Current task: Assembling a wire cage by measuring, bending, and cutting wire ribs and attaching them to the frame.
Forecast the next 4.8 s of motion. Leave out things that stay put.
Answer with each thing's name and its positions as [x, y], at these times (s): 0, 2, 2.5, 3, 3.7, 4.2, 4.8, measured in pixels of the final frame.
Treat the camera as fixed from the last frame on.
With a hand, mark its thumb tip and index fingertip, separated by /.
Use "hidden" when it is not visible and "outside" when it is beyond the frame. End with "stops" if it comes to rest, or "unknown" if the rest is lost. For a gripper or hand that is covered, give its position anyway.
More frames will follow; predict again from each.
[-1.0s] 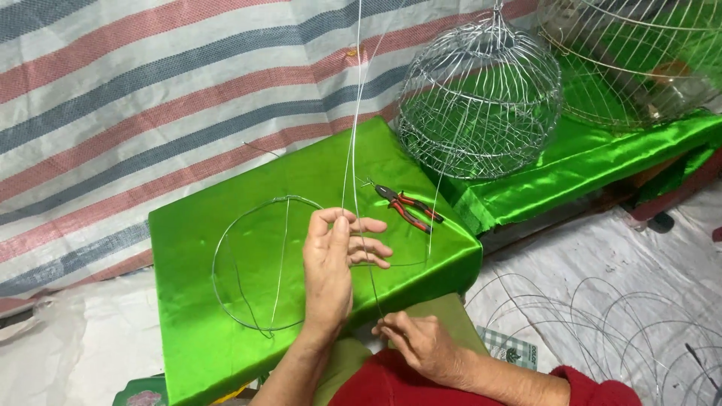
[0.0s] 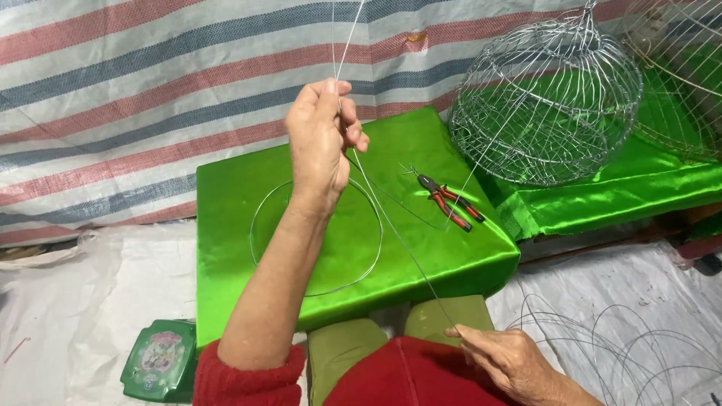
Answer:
U-shaped bent wire: [406, 209] hidden [364, 201] [384, 222] [408, 225] [383, 205] hidden
long straight wire: [389, 220] [283, 262] [347, 255] [343, 258] [376, 259] [368, 244] [574, 188]
right hand: [469, 350]/[455, 329] outside unknown

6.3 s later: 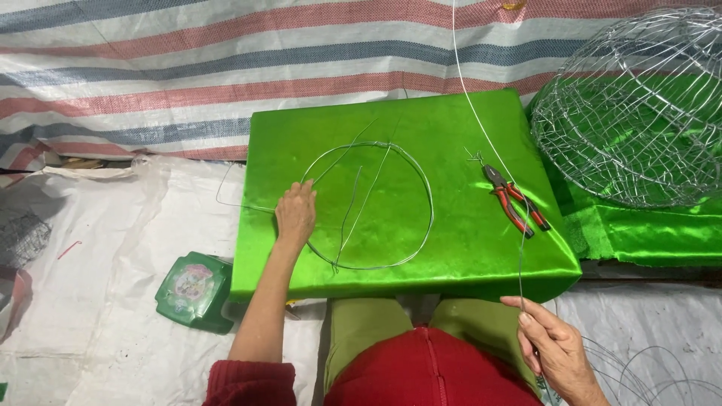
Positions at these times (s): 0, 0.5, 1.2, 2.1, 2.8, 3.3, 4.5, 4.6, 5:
U-shaped bent wire: [246, 206] [218, 223] [167, 125] [391, 219] [334, 179] [353, 177] stops
long straight wire: [513, 186] [542, 187] [597, 190] [583, 198] [575, 199] [563, 206] [499, 202] [514, 205] [505, 215]
left hand: [311, 193]/[309, 182] [261, 173]/[266, 174] [173, 142]/[172, 126] [317, 184]/[324, 181] [282, 237]/[281, 233] [312, 267]/[307, 254] [517, 175]/[528, 177] [523, 182]/[536, 183] [519, 193]/[528, 197]
right hand: [523, 319]/[504, 299] [533, 312]/[517, 291] [560, 304]/[544, 283] [550, 311]/[535, 289] [547, 310]/[530, 289] [541, 327]/[522, 307] [497, 341]/[471, 329] [503, 322]/[472, 294] [498, 278]/[492, 243]

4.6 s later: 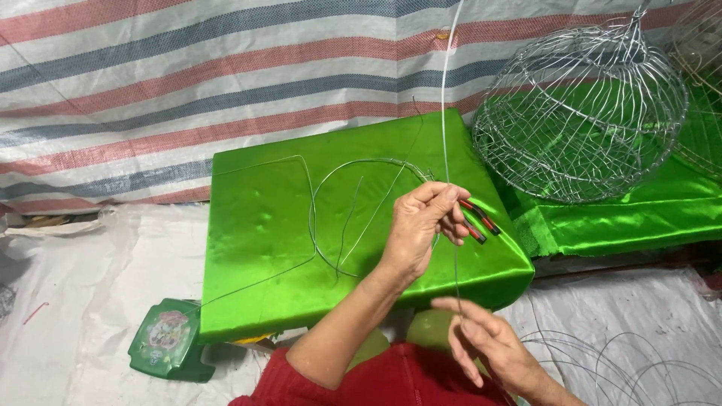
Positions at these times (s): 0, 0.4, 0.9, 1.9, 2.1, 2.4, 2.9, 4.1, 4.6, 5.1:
wire ring with crosspiece: [376, 219] [376, 219] [376, 219] [376, 219] [376, 219] [373, 223] [376, 218] [393, 217] [413, 226] [412, 222]
long straight wire: [451, 214] [448, 224] [432, 231] [440, 223] [424, 230] [394, 232] [378, 244] [410, 245] stops
left hand: [455, 193]/[467, 193] [454, 203]/[463, 206] [419, 163]/[423, 134] [333, 253]/[326, 228] [341, 249]/[351, 239] [335, 220]/[347, 217] [340, 206]/[355, 197] [372, 157]/[385, 155] [366, 137]/[385, 136] [373, 135]/[393, 133]
right hand: [460, 326]/[432, 303] [452, 284]/[442, 252] [466, 298]/[457, 269] [472, 309]/[465, 285] [468, 316]/[461, 290] [452, 325]/[446, 298] [439, 324]/[431, 298] [434, 286]/[424, 272] [429, 279]/[415, 265] [433, 264]/[438, 235]

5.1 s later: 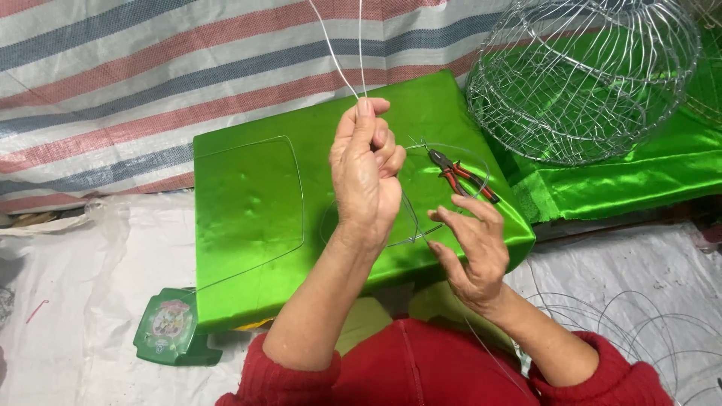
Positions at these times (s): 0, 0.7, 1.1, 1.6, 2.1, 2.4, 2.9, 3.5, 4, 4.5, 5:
wire ring with crosspiece: [408, 197] [415, 183] [415, 177] [417, 176] [425, 183] [426, 184] [431, 181] [426, 173] [438, 179] [448, 172] [461, 206]
long straight wire: [412, 220] [403, 207] [402, 201] [422, 211] [421, 218] [422, 218] [424, 217] [431, 214] [444, 206] [444, 189] [435, 187]
left hand: [360, 104]/[383, 100] [356, 94]/[376, 95] [353, 94]/[372, 92] [372, 77]/[389, 79] [355, 61]/[376, 61] [355, 61]/[376, 60] [348, 64]/[368, 60] [354, 68]/[370, 61] [369, 115]/[378, 96] [436, 183]/[443, 174] [430, 185]/[434, 187]
right hand: [433, 241]/[437, 210] [407, 219]/[405, 204] [405, 217]/[403, 199] [437, 243]/[411, 207] [428, 232]/[422, 224] [428, 232]/[422, 218] [427, 228]/[424, 215] [436, 227]/[437, 226] [452, 214]/[450, 211] [449, 191]/[451, 190] [441, 189]/[445, 181]

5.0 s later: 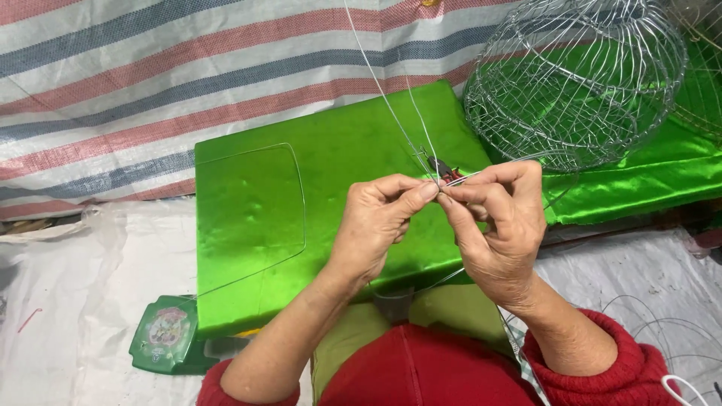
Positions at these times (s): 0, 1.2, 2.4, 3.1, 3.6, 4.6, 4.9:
wire ring with crosspiece: [463, 209] [427, 195] [361, 196] [322, 202] [314, 197] [317, 180] [367, 159]
long straight wire: [438, 189] [415, 173] [350, 233] [290, 254] [306, 251] [332, 207] [375, 192]
left hand: [432, 188]/[436, 189] [411, 152]/[409, 153] [295, 135]/[287, 149] [207, 117]/[199, 128] [212, 96]/[205, 104] [218, 81]/[212, 87] [274, 62]/[273, 66]
right hand: [443, 191]/[448, 183] [409, 190]/[420, 159] [437, 341]/[458, 236] [443, 313]/[432, 266] [401, 358]/[394, 287] [417, 291]/[410, 278] [451, 274]/[450, 263]

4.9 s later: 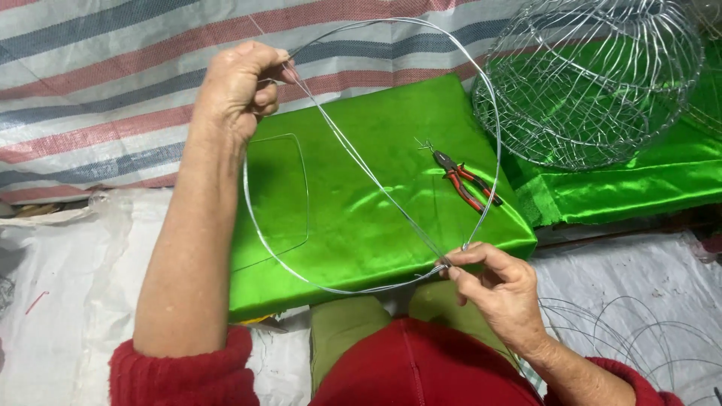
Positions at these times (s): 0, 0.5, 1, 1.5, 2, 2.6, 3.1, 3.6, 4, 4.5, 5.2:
wire ring with crosspiece: [371, 156] [416, 164] [395, 199] [381, 167] [345, 154] [346, 144] [343, 134] [337, 120] [349, 124] [337, 125] [328, 128]
long straight wire: [378, 189] [476, 223] [469, 219] [463, 209] [423, 186] [390, 177] [372, 161] [372, 173] [394, 178] [396, 197] [402, 195]
left hand: [280, 55]/[279, 59] [343, 102]/[340, 93] [461, 261]/[473, 237] [459, 244]/[454, 220] [407, 208]/[418, 192] [391, 182]/[393, 193] [373, 164]/[371, 172] [356, 139]/[345, 146] [365, 113]/[356, 116] [328, 92]/[323, 90] [311, 76]/[306, 75]
right hand: [452, 274]/[451, 263] [481, 253]/[485, 244] [475, 247]/[477, 237] [472, 243]/[473, 221] [429, 201]/[422, 179] [399, 186]/[387, 167] [378, 174]/[363, 149] [369, 196]/[371, 114] [431, 226]/[405, 182] [477, 207]/[417, 211] [462, 249]/[432, 232]

